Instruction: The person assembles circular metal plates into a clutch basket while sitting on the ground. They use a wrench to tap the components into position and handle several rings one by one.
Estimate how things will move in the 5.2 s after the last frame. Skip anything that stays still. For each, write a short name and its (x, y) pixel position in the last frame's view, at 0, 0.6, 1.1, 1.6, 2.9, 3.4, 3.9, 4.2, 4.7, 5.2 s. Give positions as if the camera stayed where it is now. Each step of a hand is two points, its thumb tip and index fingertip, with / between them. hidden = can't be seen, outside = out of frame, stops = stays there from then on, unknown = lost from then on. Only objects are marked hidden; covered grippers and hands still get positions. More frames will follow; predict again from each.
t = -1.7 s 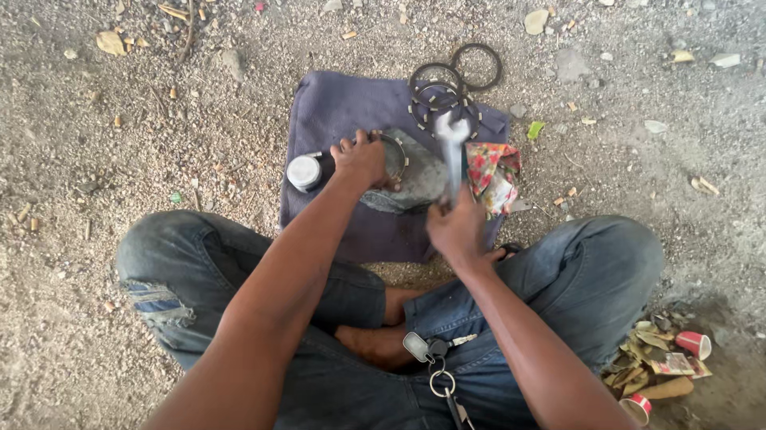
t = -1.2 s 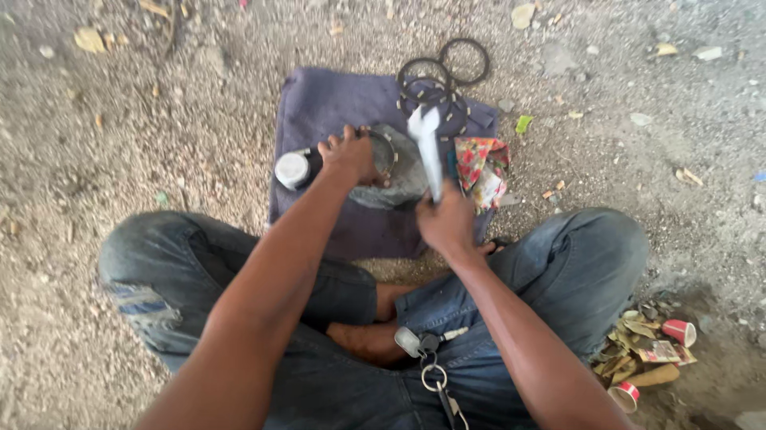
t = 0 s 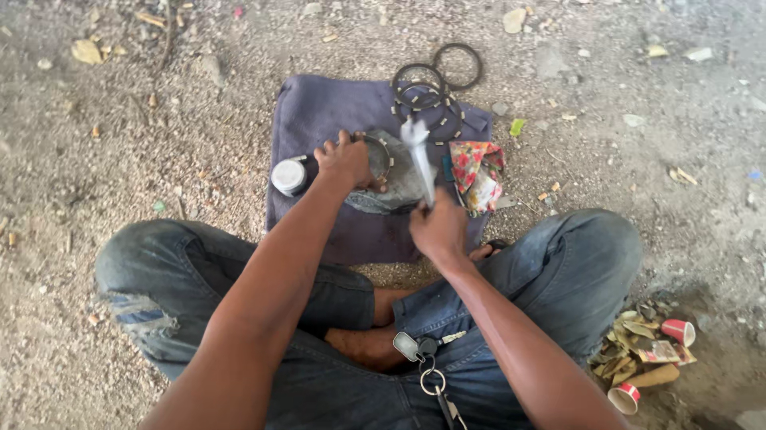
silver open-end wrench: (424, 171) (412, 183) (408, 199) (422, 172) (410, 198) (421, 174) (415, 182) (413, 183) (410, 197) (419, 176)
left hand: (385, 194)/(355, 134) (381, 193)/(357, 141) (373, 185)/(358, 149) (380, 190)/(354, 141) (380, 189)/(356, 147) (379, 188)/(357, 148) (380, 186)/(355, 142) (383, 192)/(357, 143) (385, 190)/(357, 143) (371, 179)/(360, 147)
right hand: (419, 210)/(426, 205) (412, 219)/(418, 210) (410, 226)/(413, 218) (413, 208)/(421, 203) (410, 222)/(417, 220) (415, 212)/(423, 210) (413, 212)/(419, 208) (412, 211)/(416, 209) (415, 219)/(419, 217) (416, 194)/(424, 197)

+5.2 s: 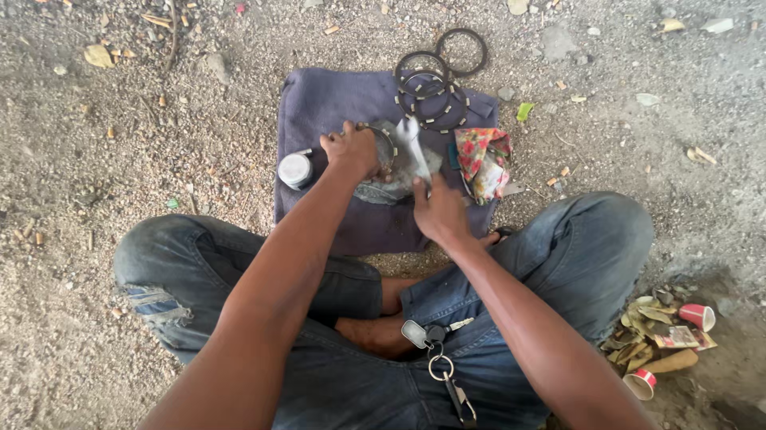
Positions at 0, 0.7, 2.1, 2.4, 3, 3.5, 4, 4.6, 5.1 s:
silver open-end wrench: (421, 165) (410, 181) (419, 171) (419, 171) (415, 172) (417, 175) (425, 161) (427, 155) (427, 149)
left hand: (375, 170)/(362, 138) (382, 178)/(357, 134) stops
right hand: (419, 183)/(428, 186) (413, 188)/(417, 193) (423, 177)/(436, 188) (424, 179)/(436, 188) (417, 179)/(429, 196) (421, 183)/(435, 196) (427, 179)/(435, 188) (427, 165)/(436, 179) (431, 159)/(441, 180)

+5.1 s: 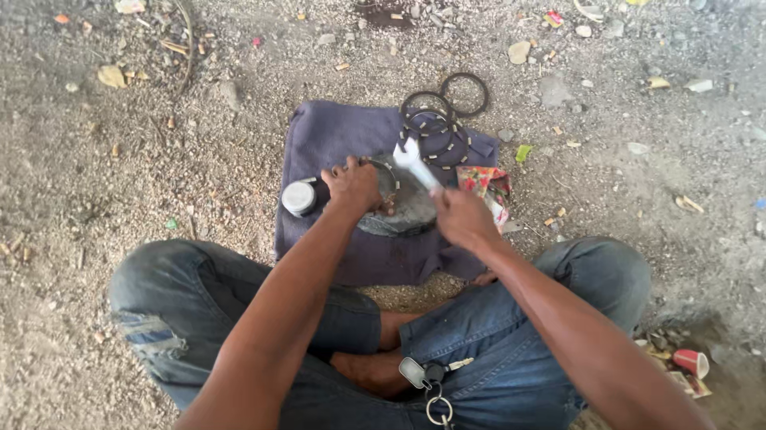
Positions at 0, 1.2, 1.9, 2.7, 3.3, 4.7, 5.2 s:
silver open-end wrench: (432, 184) (430, 196) (436, 178) (428, 204) (422, 205) (444, 165) (427, 194)
left hand: (391, 213)/(365, 174) (392, 214)/(363, 166) (393, 216)/(363, 165) (395, 216)/(366, 171) (392, 211)/(365, 171) (391, 218)/(360, 162) (386, 214)/(350, 147)
right hand: (435, 194)/(444, 215) (434, 205)/(446, 211) (438, 189)/(449, 212) (426, 206)/(445, 216) (423, 211)/(441, 221) (442, 179)/(451, 190) (434, 214)/(443, 201)

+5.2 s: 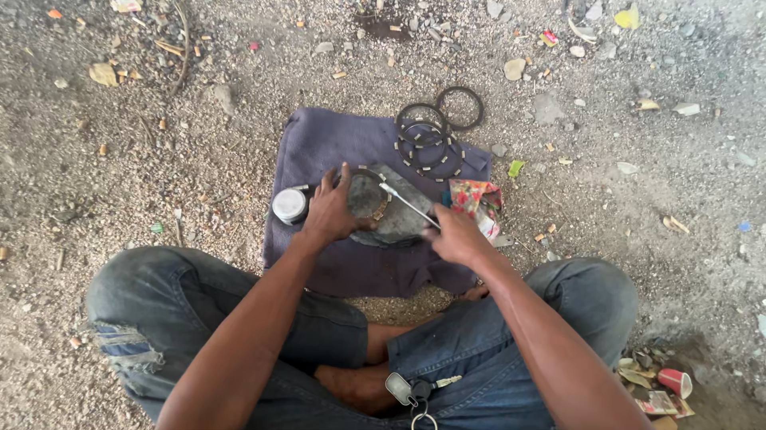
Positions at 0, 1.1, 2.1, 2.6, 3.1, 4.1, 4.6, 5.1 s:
left hand: (375, 230)/(342, 161) (375, 213)/(334, 162) stops
right hand: (425, 232)/(434, 219) (412, 200)/(418, 215) (409, 203)/(412, 204) (410, 208)/(418, 217) (406, 212)/(417, 217) (412, 207)/(421, 220) (405, 213)/(421, 219) (407, 217)/(420, 226)

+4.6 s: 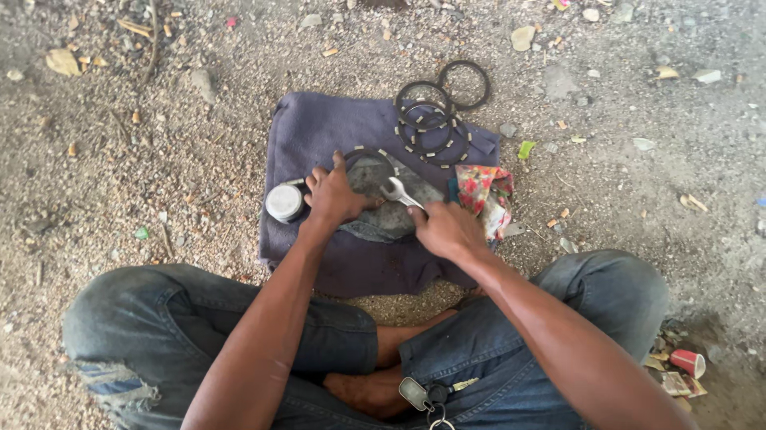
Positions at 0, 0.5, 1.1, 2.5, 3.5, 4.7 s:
silver open-end wrench: (421, 208) (423, 204) (423, 208) (421, 210) (432, 195) (422, 188)
right hand: (410, 206)/(426, 210) (412, 210)/(426, 217) (410, 205)/(428, 214) (407, 211)/(423, 216) (430, 195)/(437, 204) (419, 188)/(421, 196)

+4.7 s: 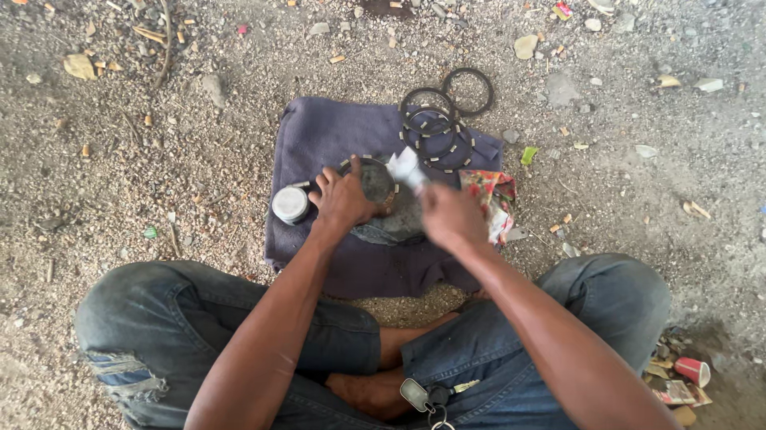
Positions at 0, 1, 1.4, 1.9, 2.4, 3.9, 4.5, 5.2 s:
right hand: (423, 190)/(424, 198) (415, 204)/(425, 213) (425, 185)/(435, 203) (425, 184)/(436, 201) (418, 200)/(430, 211) (423, 191)/(429, 205) (417, 185)/(432, 203) (410, 203)/(422, 208)

